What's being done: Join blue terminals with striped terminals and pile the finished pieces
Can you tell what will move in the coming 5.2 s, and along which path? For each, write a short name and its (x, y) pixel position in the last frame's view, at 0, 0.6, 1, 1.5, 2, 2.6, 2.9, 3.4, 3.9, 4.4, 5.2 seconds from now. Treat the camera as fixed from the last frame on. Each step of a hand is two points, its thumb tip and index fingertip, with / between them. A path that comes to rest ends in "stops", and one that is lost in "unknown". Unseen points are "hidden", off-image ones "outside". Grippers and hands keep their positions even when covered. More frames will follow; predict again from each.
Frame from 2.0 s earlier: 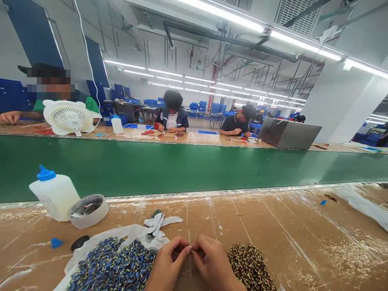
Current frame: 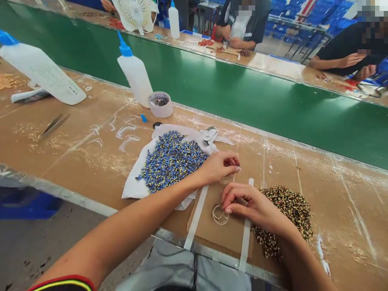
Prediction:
small blue terminal: (239, 169) (240, 173) (240, 173) (239, 172) (238, 173) (237, 171) (234, 168) (235, 167) (234, 162) (232, 160) (236, 162)
thin wooden glue stick: (221, 214) (257, 168) (250, 169) (247, 170) (250, 179) hidden hidden hidden hidden hidden hidden
small brown and yellow striped terminal: hidden hidden hidden hidden hidden hidden hidden hidden (250, 169) (244, 164) (246, 161)
left hand: (240, 170)/(240, 168) (240, 175)/(241, 176) (240, 175)/(241, 176) (240, 176)/(241, 176) (239, 175)/(240, 176) (239, 171)/(238, 172) (236, 169)/(234, 170) (238, 167)/(233, 169) (235, 163)/(233, 166) (233, 159)/(234, 163) (237, 162)/(240, 164)
right hand: (225, 206)/(225, 213) (268, 167)/(266, 167) (257, 168)/(256, 169) (253, 169)/(252, 172) (255, 177)/(253, 179) (268, 180)/(264, 180) (264, 187)/(254, 185) (257, 177)/(251, 175) (253, 172)/(248, 170) (244, 168)/(240, 165) (250, 161)/(245, 160)

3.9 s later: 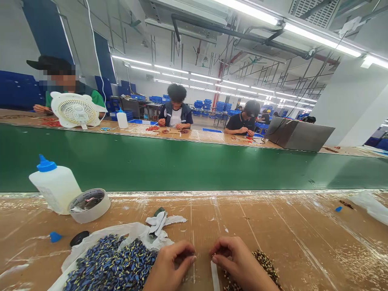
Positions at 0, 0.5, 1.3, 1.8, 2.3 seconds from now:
small brown and yellow striped terminal: (212, 256) (204, 253) (204, 249) (204, 251) (204, 253)
left hand: (195, 256)/(195, 261) (192, 253)/(195, 257) (196, 255)/(201, 255) (197, 259)/(198, 265) (197, 261)/(201, 267)
right hand: (216, 258)/(211, 259) (205, 259)/(201, 257) (205, 249)/(204, 247) (205, 253)/(205, 253) (204, 258)/(203, 260)

